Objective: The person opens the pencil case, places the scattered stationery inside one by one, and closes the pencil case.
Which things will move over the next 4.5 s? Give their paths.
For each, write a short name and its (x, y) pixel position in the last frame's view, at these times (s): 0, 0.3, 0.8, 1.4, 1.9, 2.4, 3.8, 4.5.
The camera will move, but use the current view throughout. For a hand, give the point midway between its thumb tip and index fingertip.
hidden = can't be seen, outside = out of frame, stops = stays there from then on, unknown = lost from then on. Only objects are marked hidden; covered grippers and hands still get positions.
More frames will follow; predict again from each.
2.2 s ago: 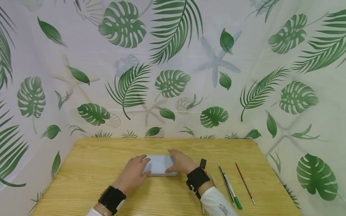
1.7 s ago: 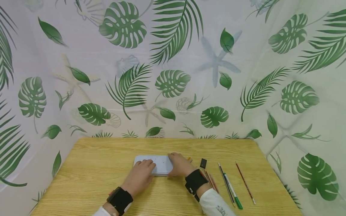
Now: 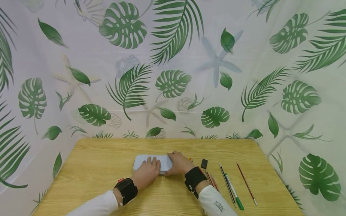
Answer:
left hand: (164, 163) (166, 160) (167, 160) (166, 161) (163, 163) (162, 163) (157, 147) (146, 139)
right hand: (172, 159) (172, 159) (170, 159) (171, 160) (172, 156) (179, 154) (179, 162) (179, 164)

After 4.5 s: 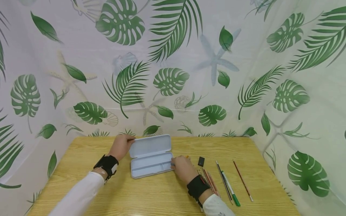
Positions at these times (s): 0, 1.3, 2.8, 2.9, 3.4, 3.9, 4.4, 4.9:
left hand: (144, 137) (139, 143) (138, 143) (136, 140) (141, 148) (161, 187) (163, 189) (162, 193)
right hand: (177, 162) (176, 162) (177, 156) (178, 155) (185, 142) (186, 144) (187, 151) (188, 154)

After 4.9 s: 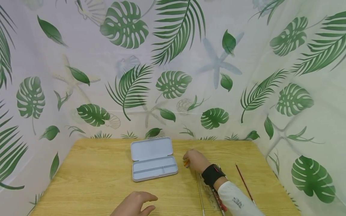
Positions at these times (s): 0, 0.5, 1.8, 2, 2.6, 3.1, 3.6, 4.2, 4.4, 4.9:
small orange rectangular eraser: (186, 163) (187, 164) (190, 156) (189, 156) (178, 162) (167, 169) (163, 170) (145, 160) (143, 165) (143, 174)
left hand: (163, 197) (163, 198) (160, 193) (159, 189) (164, 173) (167, 164) (166, 163) (153, 153) (153, 155) (154, 166)
right hand: (190, 157) (191, 158) (192, 153) (192, 153) (182, 161) (171, 167) (169, 169) (192, 160) (198, 160) (200, 162)

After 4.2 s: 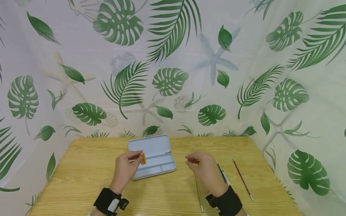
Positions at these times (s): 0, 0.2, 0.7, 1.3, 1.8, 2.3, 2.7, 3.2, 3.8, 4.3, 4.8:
small orange rectangular eraser: (143, 158) (141, 163) (141, 172) (141, 174) stops
left hand: (151, 151) (151, 153) (152, 164) (152, 168) (152, 168) (151, 167) (151, 167) (152, 162) (155, 160) (158, 162) (159, 162)
right hand: (190, 157) (196, 157) (198, 159) (199, 160) (199, 160) (200, 160) (200, 160) (199, 161) (199, 162) (198, 166) (200, 165)

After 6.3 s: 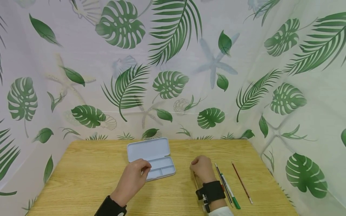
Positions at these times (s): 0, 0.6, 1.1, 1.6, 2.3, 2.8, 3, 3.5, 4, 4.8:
yellow pencil: (197, 185) (196, 169) (193, 167) (187, 166) (174, 167) (173, 167) (172, 168) (170, 170) (166, 168) (150, 155)
left hand: (158, 165) (158, 164) (159, 166) (164, 168) (175, 174) (175, 173) (174, 173) (174, 173) (170, 172) (152, 157)
right hand: (195, 161) (198, 149) (197, 146) (194, 146) (186, 149) (185, 149) (184, 149) (183, 151) (185, 150) (204, 168)

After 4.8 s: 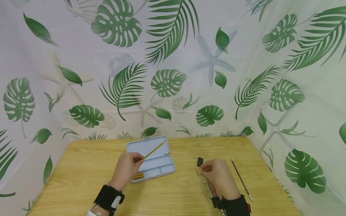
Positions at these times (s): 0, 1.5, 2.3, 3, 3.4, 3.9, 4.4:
yellow pencil: (150, 154) (152, 166) stops
left hand: (152, 156) (153, 161) stops
right hand: (203, 165) (213, 177) (212, 176) (212, 177) (212, 175) (213, 168) (213, 160)

